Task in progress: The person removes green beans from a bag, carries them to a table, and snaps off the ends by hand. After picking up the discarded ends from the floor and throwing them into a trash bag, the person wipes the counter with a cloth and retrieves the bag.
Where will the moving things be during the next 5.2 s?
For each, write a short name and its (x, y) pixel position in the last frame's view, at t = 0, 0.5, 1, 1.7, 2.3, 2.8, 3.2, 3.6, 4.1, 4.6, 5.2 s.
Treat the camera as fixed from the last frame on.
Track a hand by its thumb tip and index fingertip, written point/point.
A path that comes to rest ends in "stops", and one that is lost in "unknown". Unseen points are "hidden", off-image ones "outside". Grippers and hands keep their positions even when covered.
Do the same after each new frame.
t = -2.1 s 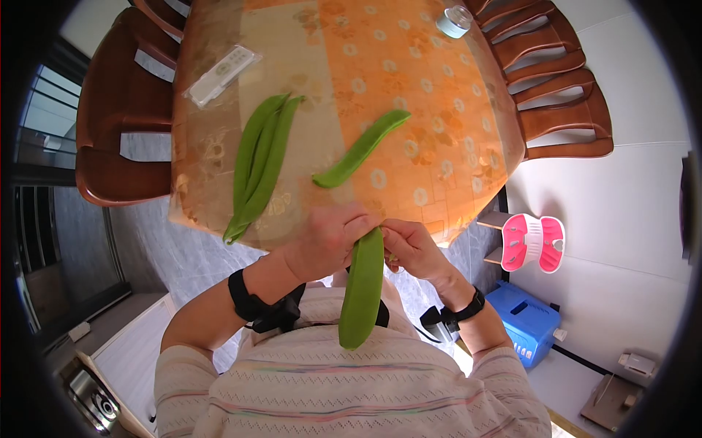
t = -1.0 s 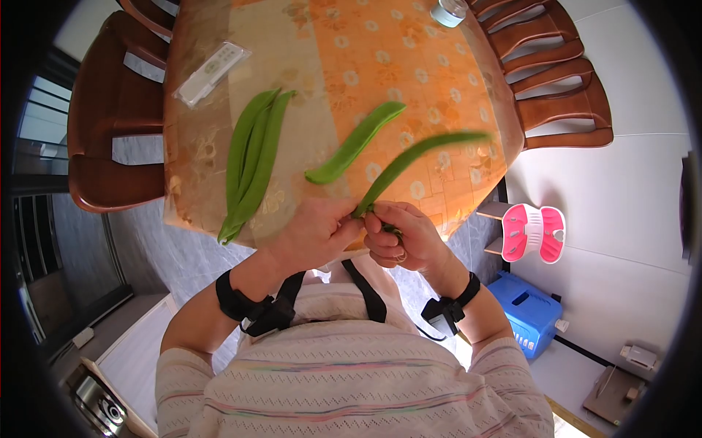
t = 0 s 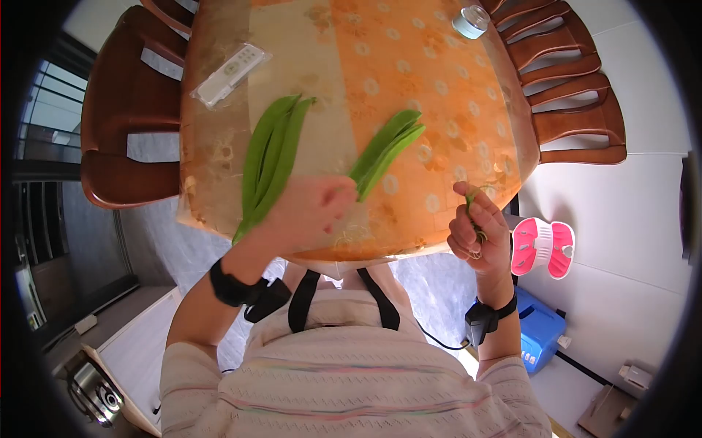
green bean pod: (283, 166) (283, 153) (271, 165) (311, 133) (420, 224) (334, 190) (318, 212) (308, 216) (303, 216) (295, 225) (315, 232)
bunch of snapped bean ends: (476, 224) (432, 238) hidden hidden hidden (425, 216) (426, 209) (403, 245) hidden hidden hidden
left hand: (350, 191)/(347, 197) (281, 158)/(276, 134) (267, 144)/(259, 116) (309, 172)/(301, 138) (382, 234)/(396, 221) (296, 216)/(309, 196) (293, 224)/(309, 214) (301, 227)/(318, 219) (295, 222)/(308, 218) (276, 223)/(287, 217) (343, 250)/(350, 237)
right hand: (479, 202)/(459, 189) (426, 208)/(426, 228) (323, 235)/(311, 245) (344, 221)/(344, 240) (371, 215)/(366, 231) (421, 207)/(414, 218) (402, 202)/(402, 215) (386, 227)/(384, 240) (379, 253)/(374, 258) (376, 263)/(375, 265) (377, 253)/(370, 255)

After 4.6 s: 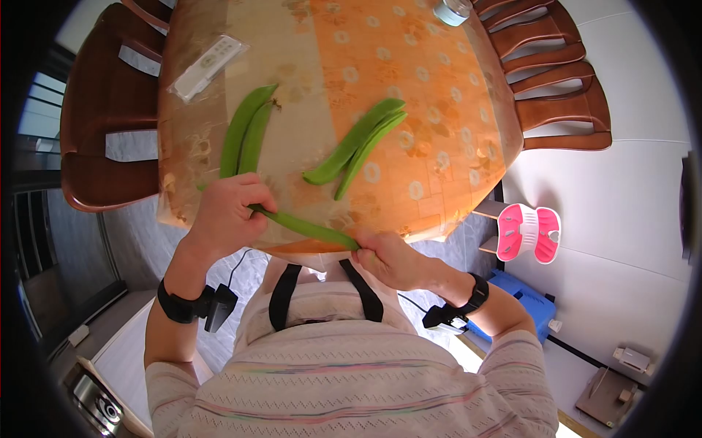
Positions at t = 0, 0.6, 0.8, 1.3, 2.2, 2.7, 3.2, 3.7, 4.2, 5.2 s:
green bean pod: (274, 217) (295, 223) (283, 219) (268, 235) (291, 235) (256, 241) (302, 217) (328, 260) (340, 259) (329, 198)
left hand: (255, 215)/(266, 209) (325, 240)/(332, 226) (335, 228)/(333, 216) (337, 206)/(338, 198) (330, 213)/(331, 213) (327, 207)/(328, 199) (315, 203)/(318, 184) (339, 214)/(337, 204) (343, 218)/(341, 207) (355, 197)/(362, 180)
right hand: (360, 253)/(359, 254) (360, 242)/(353, 244) (360, 240)/(355, 238) (346, 191)/(346, 202) (354, 225)/(351, 249) (342, 208)/(341, 216) (355, 176)/(355, 179) (347, 187)/(353, 184) (353, 202)/(357, 196) (388, 171)/(378, 200)

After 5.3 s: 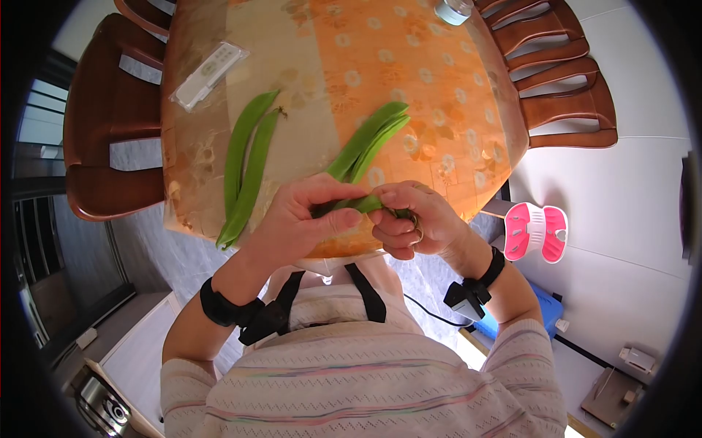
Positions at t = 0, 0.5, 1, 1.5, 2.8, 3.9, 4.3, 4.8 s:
green bean pod: (326, 209) (321, 215) (347, 194) (324, 245) (341, 164) stops
green bean pod: (253, 177) (253, 177) (253, 177) (253, 177) (252, 159) (256, 176) (272, 179) (301, 197)
left hand: (355, 216)/(363, 195) (350, 223)/(359, 199) (339, 193)/(355, 186) (326, 177)/(344, 191) (242, 148)/(245, 151) (244, 138)/(255, 138) (272, 145)/(277, 149) (313, 186)/(321, 193)
right hand: (387, 190)/(380, 217) (381, 206)/(377, 227) (360, 201)/(336, 202) (343, 218)/(343, 216) (353, 210)/(356, 229) (324, 243)/(324, 238) (324, 258)/(331, 250) (332, 273)/(323, 265)

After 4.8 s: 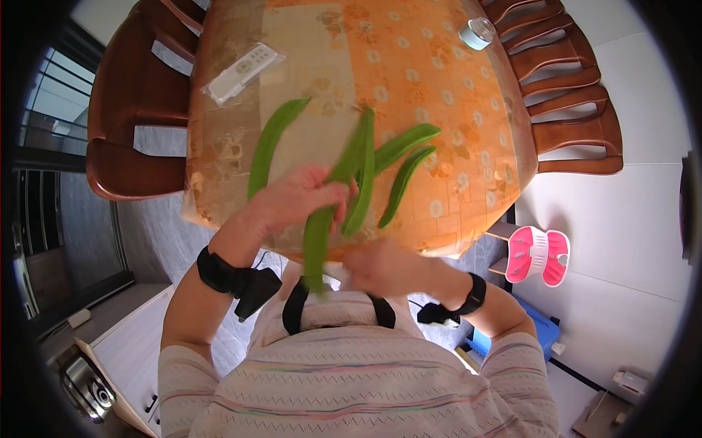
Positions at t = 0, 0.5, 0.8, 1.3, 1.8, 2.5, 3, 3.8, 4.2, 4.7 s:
green bean pod: (330, 199) (321, 209) (302, 214) (285, 222) (333, 226) (328, 223) (355, 156) stops
green bean pod: (261, 160) (261, 160) (261, 160) (261, 160) (261, 160) (261, 160) (268, 159) (276, 161) (297, 219) (298, 219)
bunch of snapped bean ends: hidden (416, 201) (397, 217) (401, 230) (406, 247) (408, 249) (425, 255) (386, 225) (401, 242) (406, 257)
left hand: (348, 189)/(353, 197) (324, 214)/(337, 199) (314, 219)/(328, 205) (334, 234)/(337, 224) (361, 231)/(367, 217) (346, 177)/(356, 183) (301, 128)/(292, 113) (282, 191)/(283, 179) (271, 232)/(282, 211) (295, 232)/(294, 224)
right hand: (356, 273)/(347, 264) (396, 204)/(405, 208) (382, 213)/(380, 210) (366, 235)/(363, 244) (389, 229)/(396, 244) (395, 229)/(402, 242) (417, 245)/(398, 240) (370, 194)/(376, 216) (383, 214)/(370, 234) (385, 236)/(373, 253)

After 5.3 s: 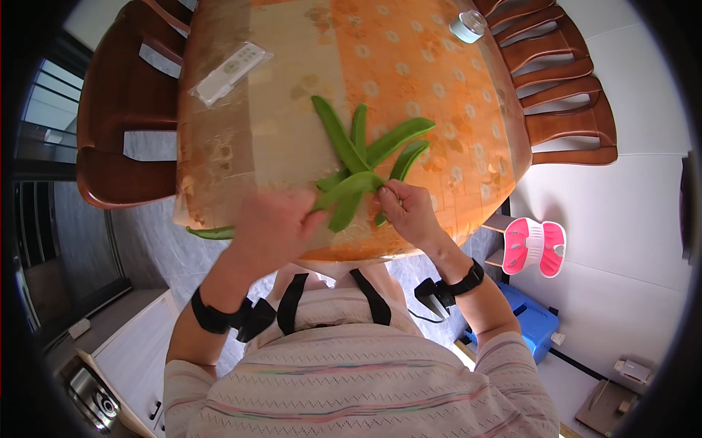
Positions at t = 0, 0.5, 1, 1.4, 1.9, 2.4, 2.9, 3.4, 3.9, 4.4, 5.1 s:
green bean pod: (298, 211) (328, 225) (324, 212) (322, 223) (255, 164) (261, 163) (279, 145) (306, 180) (275, 165) (370, 171) (284, 118)
bunch of snapped bean ends: hidden hidden (423, 187) (394, 209) (358, 235) (359, 232) (357, 256) (355, 282) hidden hidden hidden
left hand: (318, 218)/(304, 216) (351, 224)/(342, 218) (340, 216)/(338, 204) (344, 217)/(346, 198) (231, 126)/(245, 118) (234, 136)/(246, 125) (319, 169)/(309, 155) (321, 160)/(323, 169) (338, 188)/(336, 193) (355, 213)/(351, 202) (355, 180)/(353, 185)
right hand: (379, 195)/(376, 201) (376, 176)/(372, 183) (403, 171)/(393, 175) (361, 217)/(367, 219) (335, 238)/(334, 246) (336, 229)/(330, 237) (349, 232)/(355, 237) (336, 272)/(346, 270) (353, 229)/(350, 236) (347, 226)/(347, 241) (352, 226)/(353, 237)

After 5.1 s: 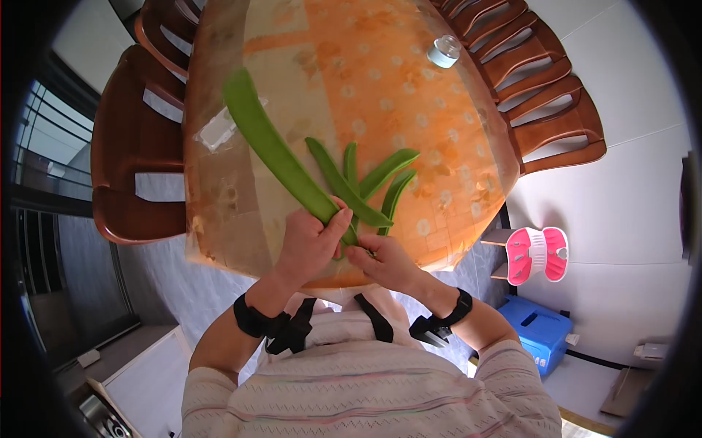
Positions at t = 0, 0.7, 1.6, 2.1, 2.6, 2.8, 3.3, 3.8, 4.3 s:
green bean pod: (282, 162) (337, 256) (314, 392) (283, 405) (270, 415) (271, 414) (298, 420) (275, 422) (291, 418)
bunch of snapped bean ends: hidden (373, 331) hidden hidden hidden hidden (321, 398) hidden hidden
left hand: (346, 212)/(346, 216) (351, 281)/(345, 300) (357, 361)/(351, 356) (286, 375)/(283, 371) (324, 410)/(316, 403) (328, 416)/(320, 407) (294, 409)/(301, 401) (294, 405)/(290, 395) (297, 405)/(301, 395)
right hand: (348, 253)/(351, 262) (345, 342)/(354, 337) (367, 352)/(374, 340) (288, 370)/(294, 361) (332, 402)/(338, 395) (337, 399)/(354, 403) (301, 395)/(316, 402) (303, 400)/(310, 391) (305, 397)/(318, 397)

